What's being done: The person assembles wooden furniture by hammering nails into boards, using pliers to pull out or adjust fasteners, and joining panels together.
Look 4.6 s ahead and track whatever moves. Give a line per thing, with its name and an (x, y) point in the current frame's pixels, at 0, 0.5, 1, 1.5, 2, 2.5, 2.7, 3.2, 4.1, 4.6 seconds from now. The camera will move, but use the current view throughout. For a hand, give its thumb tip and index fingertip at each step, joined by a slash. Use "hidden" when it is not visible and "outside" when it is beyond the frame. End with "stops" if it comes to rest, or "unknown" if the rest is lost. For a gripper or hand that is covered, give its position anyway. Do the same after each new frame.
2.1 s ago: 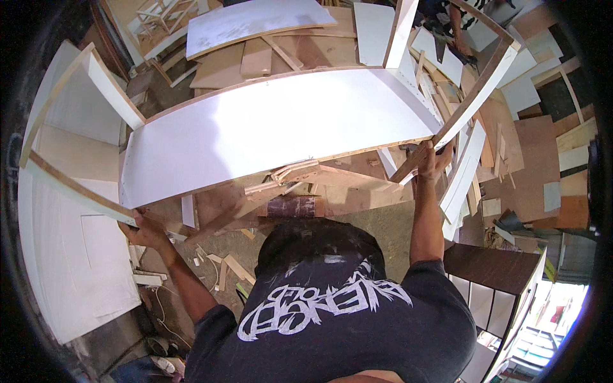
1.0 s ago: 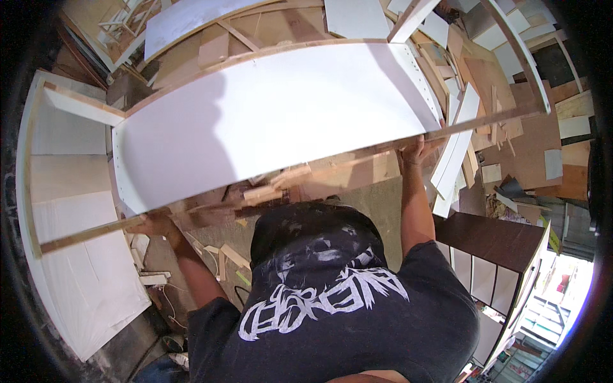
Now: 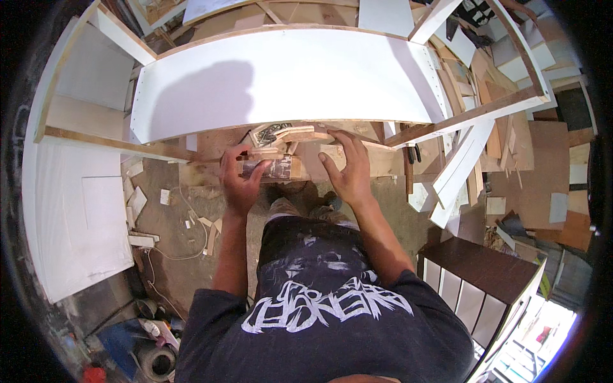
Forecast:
white wooden furniture frame with panel: (287, 79) (287, 79) (287, 79) (287, 79) (287, 79) (287, 79) (287, 79) (289, 88) (279, 91) (279, 92)
claw hammer with wooden handle: (409, 170) (409, 170) (409, 170) (411, 166) (413, 163) (408, 175) (415, 176) (429, 209) (322, 150) (311, 131)
left hand: (264, 163)/(247, 146) (268, 167)/(255, 151) (262, 164)/(255, 152) (250, 146)/(244, 146) (241, 145)/(250, 141) (237, 143)/(249, 135) (232, 143)/(248, 135) (241, 154)/(249, 152) (255, 158)/(260, 155) (255, 159)/(260, 150)
right hand: (326, 153)/(335, 133) (284, 172)/(290, 155) (397, 174)/(407, 166) (401, 154)/(414, 151) (409, 174)/(421, 166) (404, 163)/(408, 156) (415, 155)/(410, 156) (416, 217)/(417, 213) (338, 170)/(336, 154) (333, 147)/(335, 144)

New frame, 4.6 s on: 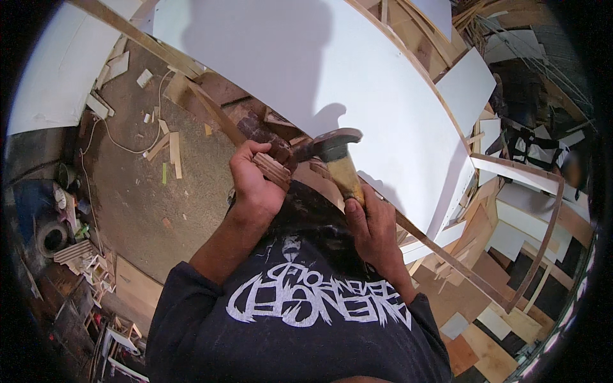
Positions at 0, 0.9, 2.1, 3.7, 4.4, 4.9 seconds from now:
claw hammer with wooden handle: (343, 172) (357, 163) (345, 167) (361, 165) (341, 173) (338, 175)
right hand: (348, 200)/(349, 193) (357, 195)/(364, 193) (359, 192)/(366, 195) (354, 195)/(354, 203) (350, 197)/(347, 185) (354, 191)/(351, 189)

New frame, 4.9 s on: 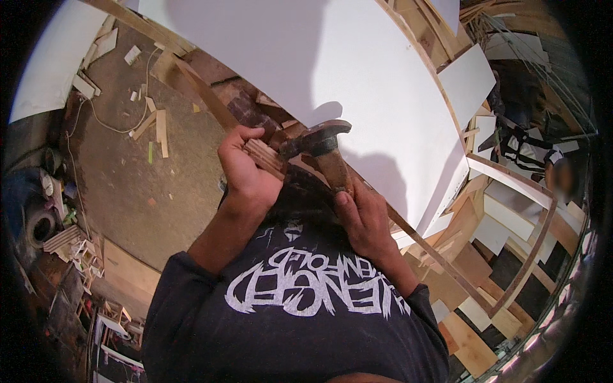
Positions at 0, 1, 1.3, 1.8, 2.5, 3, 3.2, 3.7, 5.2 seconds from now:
white wooden furniture frame with panel: (330, 65) (329, 63) (330, 63) (333, 66) (329, 64) (322, 50) (316, 44) (319, 47) (323, 58)
claw hammer with wooden handle: (331, 166) (341, 160) (358, 155) (380, 158) (358, 170) (343, 184) (318, 193) (283, 199) (324, 227)
left hand: (256, 127)/(263, 123) (250, 125)/(264, 119) (257, 122)/(266, 117) (237, 121)/(260, 109) (274, 156)/(255, 120) (273, 147)/(257, 120) (253, 137)/(240, 110) (223, 115)/(221, 95) (263, 154)/(264, 122)
right hand: (348, 185)/(345, 181) (345, 186)/(345, 186) (352, 181)/(347, 187) (382, 173)/(364, 186) (342, 189)/(343, 177) (320, 192)/(320, 189) (299, 201)/(304, 199) (273, 203)/(284, 204) (306, 226)/(310, 219)

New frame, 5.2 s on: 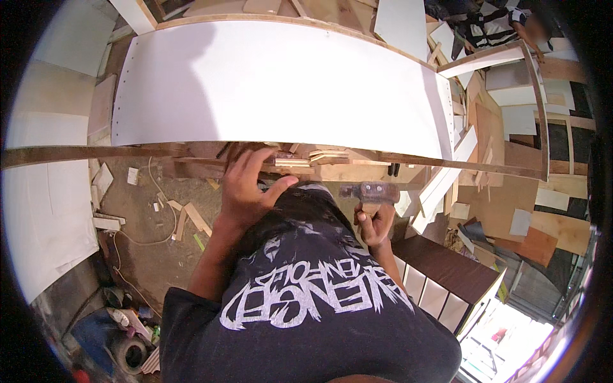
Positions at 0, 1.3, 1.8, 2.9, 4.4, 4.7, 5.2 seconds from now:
white wooden furniture frame with panel: (283, 84) (304, 80) (313, 87) (345, 41) (296, 86) (293, 97) (288, 104)
claw hammer with wooden handle: (372, 206) (367, 156) (440, 187) (512, 154) (421, 238) (398, 244) (391, 245)
left hand: (289, 177)/(274, 154) (239, 156)/(246, 148) (134, 197)/(123, 192) unknown
right hand: (357, 213)/(357, 207) (362, 168)/(361, 152) (428, 181)/(429, 179) (541, 148)/(537, 137) (436, 223)/(434, 223) (409, 227)/(410, 227) (395, 231)/(397, 232)

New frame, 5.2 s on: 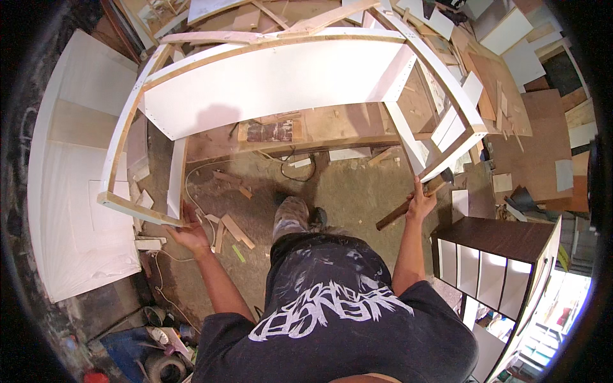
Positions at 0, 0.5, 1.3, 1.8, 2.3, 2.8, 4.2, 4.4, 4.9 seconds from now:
white wooden furniture frame with panel: (278, 79) (276, 93) (271, 90) (275, 92) (275, 93) stops
claw hammer with wooden handle: (418, 196) (409, 224) (417, 228) (414, 231) (409, 221) (402, 205) (406, 205) (405, 197) (404, 197)
left hand: (163, 225)/(173, 204) (160, 226)/(168, 205) (292, 136)/(276, 126) (278, 130)/(270, 127) (269, 126)/(271, 129) (267, 123)/(263, 129) (266, 123)/(257, 115) (266, 123)/(261, 117) (263, 125)/(262, 120)
right hand: (416, 178)/(420, 181) (409, 202)/(413, 205) (425, 206)/(426, 209) (421, 209)/(423, 212) (414, 196)/(418, 202) (403, 184)/(408, 188) (409, 178)/(413, 184) (408, 171)/(411, 176) (407, 171)/(412, 174)

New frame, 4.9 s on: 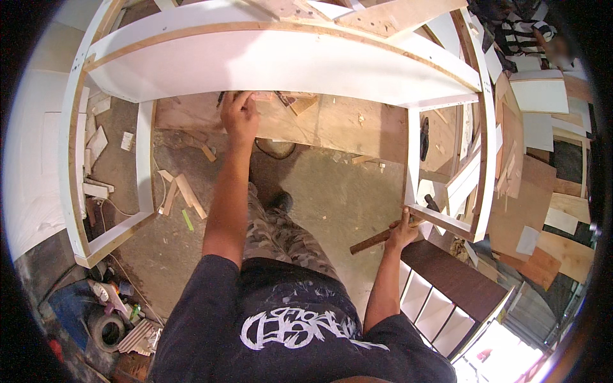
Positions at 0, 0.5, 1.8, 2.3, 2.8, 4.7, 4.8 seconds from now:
white wooden furniture frame with panel: (283, 59) (279, 62) (257, 57) stops
claw hammer with wooden handle: (393, 232) (388, 239) (291, 118) (298, 118) stops
right hand: (406, 207)/(409, 210) (403, 214)/(401, 217) (289, 126)/(303, 128) (290, 124)/(304, 125) (292, 120)/(306, 124) stops

